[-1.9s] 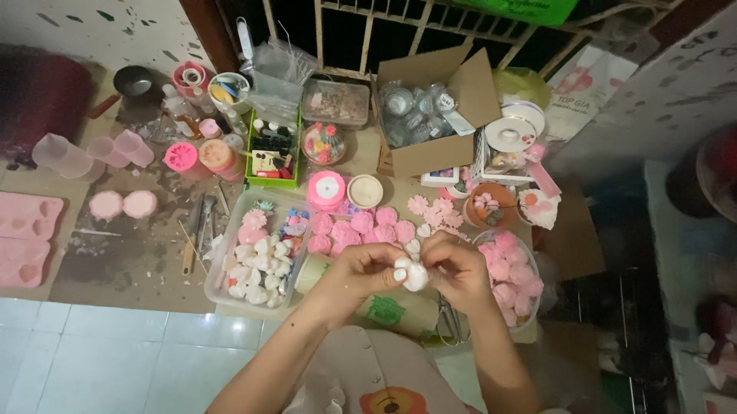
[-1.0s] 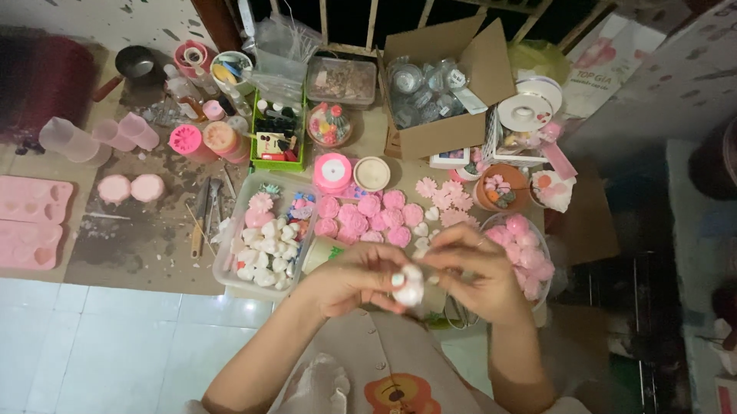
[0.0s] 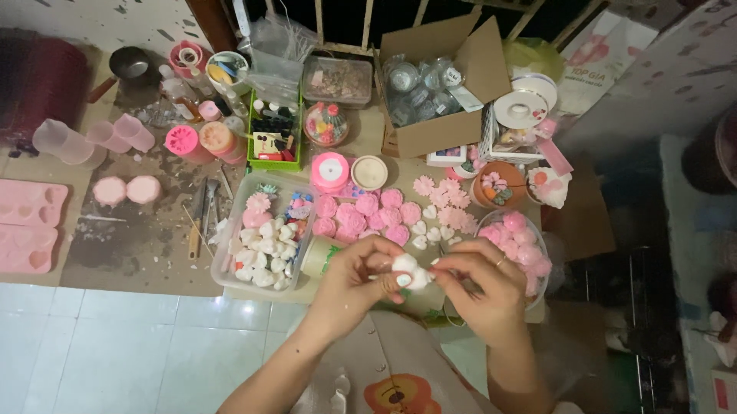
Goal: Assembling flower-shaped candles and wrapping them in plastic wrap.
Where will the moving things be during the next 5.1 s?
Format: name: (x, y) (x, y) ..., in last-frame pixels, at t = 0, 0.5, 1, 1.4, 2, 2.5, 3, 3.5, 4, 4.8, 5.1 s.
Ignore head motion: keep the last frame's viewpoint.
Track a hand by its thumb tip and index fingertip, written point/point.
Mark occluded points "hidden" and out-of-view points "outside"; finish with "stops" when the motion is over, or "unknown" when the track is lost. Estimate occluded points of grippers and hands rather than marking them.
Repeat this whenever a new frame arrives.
white heart-shaped candle: (410, 273) (409, 274) (411, 275) (409, 225) (416, 230) (427, 220) (418, 229) (414, 237) (418, 264) (413, 246) (412, 246)
left hand: (403, 277)/(403, 260) (405, 283)/(403, 263) (403, 284)/(405, 262) (403, 235)/(404, 219) (411, 238)/(415, 220) (419, 241)/(416, 178) (423, 240)/(408, 190) (412, 243)/(411, 203) (409, 275)/(428, 262) (408, 255)/(410, 233) (411, 257)/(411, 234)
right hand: (436, 272)/(446, 265) (431, 300)/(439, 283) (444, 270)/(447, 269) (420, 212)/(416, 216) (420, 223)/(411, 217) (436, 235)/(436, 218) (430, 238)/(435, 222) (438, 227)/(428, 220) (419, 235)/(400, 230) (444, 261)/(440, 246) (442, 265)/(441, 245)

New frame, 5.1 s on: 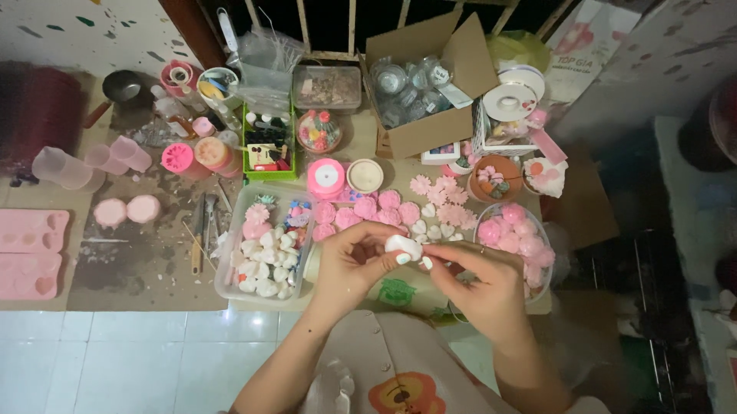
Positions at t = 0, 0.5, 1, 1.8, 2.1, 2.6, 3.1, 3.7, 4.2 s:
white heart-shaped candle: (403, 247) (406, 254) (406, 265) (403, 264) (384, 251) (260, 236) hidden hidden hidden
roll of plastic wrap with green print: (382, 287) (382, 287) (382, 287) (382, 287) (382, 287) (382, 287) (375, 268) (375, 255) (372, 259)
left hand: (403, 258)/(402, 235) (403, 264)/(402, 243) (398, 270)/(401, 251) (399, 271)/(402, 254) (378, 258)/(382, 242) (261, 234)/(257, 231) (262, 228)/(257, 229) (333, 267)/(320, 228) (332, 270)/(318, 235)
right hand: (433, 264)/(430, 244) (436, 255)/(439, 247) (443, 247)/(437, 248) (421, 264)/(400, 237) (398, 247)/(385, 239) (470, 250)/(464, 249) (445, 275)/(447, 281) (380, 265)/(384, 245) (371, 246)/(368, 243)

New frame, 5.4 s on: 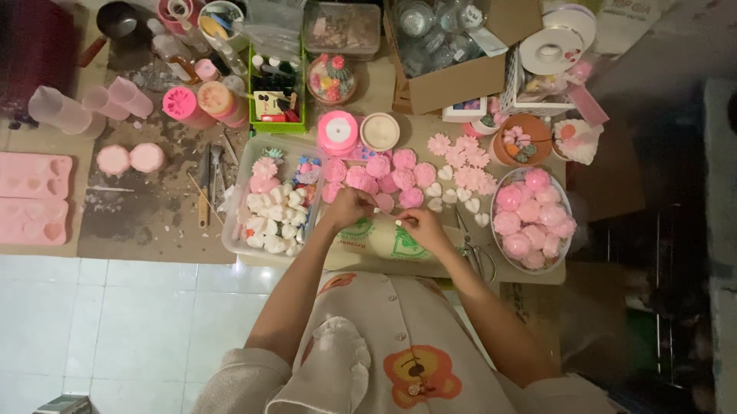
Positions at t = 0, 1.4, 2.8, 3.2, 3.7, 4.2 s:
white heart-shaped candle: (472, 205) (470, 205) (374, 200) stops
left hand: (371, 212)/(375, 208) (367, 230)/(375, 225) (371, 190)/(378, 184) stops
right hand: (401, 223)/(398, 218) (472, 206)/(491, 195) (391, 186)/(380, 191) (385, 180)/(374, 191) stops

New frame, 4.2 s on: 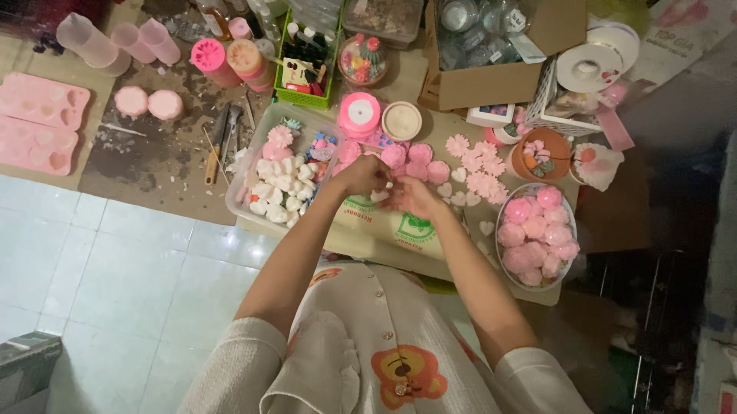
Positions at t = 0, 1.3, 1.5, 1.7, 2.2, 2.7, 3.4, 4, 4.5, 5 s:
white heart-shaped candle: (379, 195) (383, 198) (385, 200) (386, 201) (390, 202) (386, 208) (388, 205) (388, 203) stops
metal scissors: (485, 253) (485, 253) (485, 253) (485, 253) (485, 253) (485, 253) (462, 312) (408, 237) (432, 242) (413, 241)
left hand: (384, 187)/(389, 185) (380, 179)/(388, 176) (380, 189)/(385, 185) (386, 192)/(390, 184) (384, 197)/(392, 189) (383, 207)/(389, 200) (387, 204)/(393, 201) (386, 201)/(394, 198) stops
right hand: (396, 175)/(380, 183) (394, 193)/(381, 191) (382, 207)/(390, 188) (386, 208)/(385, 185) (387, 209)/(388, 199) (454, 227)/(457, 216) (449, 317)/(456, 319) (416, 243)/(396, 262) (431, 276)/(453, 251) (410, 273)/(428, 256)

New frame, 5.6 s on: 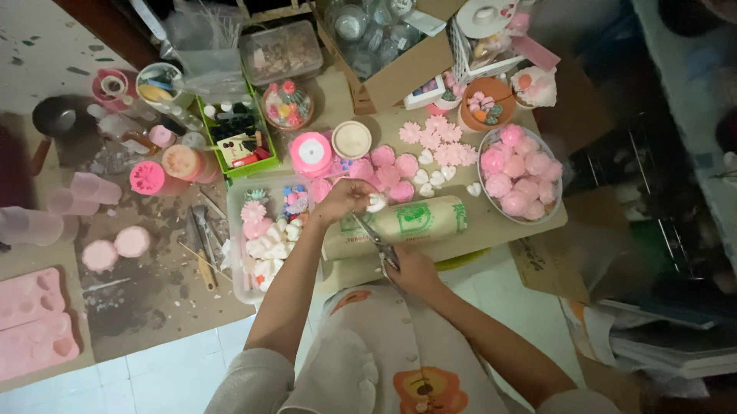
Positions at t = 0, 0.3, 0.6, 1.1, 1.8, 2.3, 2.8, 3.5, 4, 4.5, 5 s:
white heart-shaped candle: (377, 202) (369, 165) (406, 183) (442, 186) (455, 198) (461, 236) (458, 208) (464, 218) (471, 246) (483, 256) (473, 239)
metal scissors: (381, 244) (481, 239) (466, 236) (489, 257) stops
left hand: (374, 205)/(377, 199) (361, 167)/(367, 160) (391, 182)/(395, 183) (428, 190)/(428, 177) (434, 195)/(439, 180) (453, 224)/(467, 202) (447, 211)/(454, 184) (461, 229)/(459, 194) (467, 263)/(472, 235) (473, 270)/(464, 206) (463, 249)/(460, 196)
right hand: (386, 265)/(396, 254) (465, 256)/(480, 251) (459, 250)/(476, 250) (477, 191)/(475, 183) (471, 197)/(461, 193) (464, 225)/(499, 212) (527, 197)/(500, 184) (473, 205)/(468, 199) (490, 213)/(470, 221) (525, 246)/(527, 237) (504, 215)/(507, 204)

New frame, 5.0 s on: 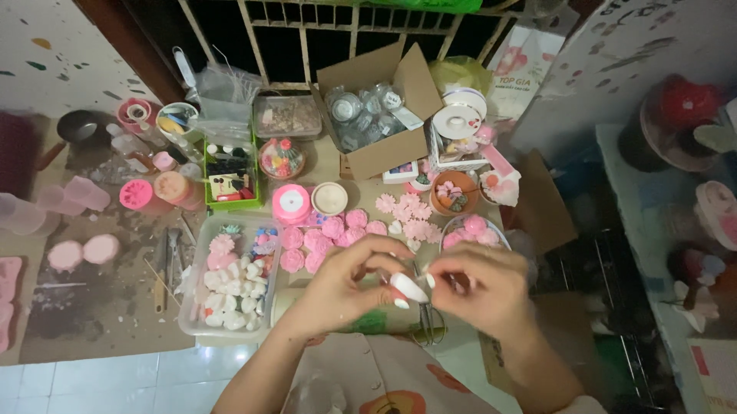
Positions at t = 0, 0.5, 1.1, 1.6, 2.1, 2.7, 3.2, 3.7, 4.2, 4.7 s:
white heart-shaped candle: (409, 287) (397, 244) (403, 238) (403, 245) (400, 251) (397, 272) (287, 264) hidden hidden hidden
roll of plastic wrap with green print: (347, 312) (347, 312) (347, 312) (347, 312) (347, 312) (347, 312) (347, 312) (339, 285) (352, 281) (346, 274)
left hand: (400, 295)/(403, 250) (396, 259)/(405, 240) (399, 258)/(403, 239) (403, 256)/(406, 239) (396, 259)/(401, 243) (388, 277)/(398, 252) (293, 271)/(290, 264) (224, 257)/(220, 247) (227, 262)/(220, 255) (290, 299)/(283, 282)
right hand: (436, 272)/(438, 262) (414, 243)/(411, 234) (415, 250)/(420, 235) (420, 246)/(424, 237) (414, 230)/(406, 225) (405, 255)/(390, 244) (414, 275)/(416, 273) (406, 279)/(419, 264) (417, 275)/(432, 262) (415, 268)/(421, 258)

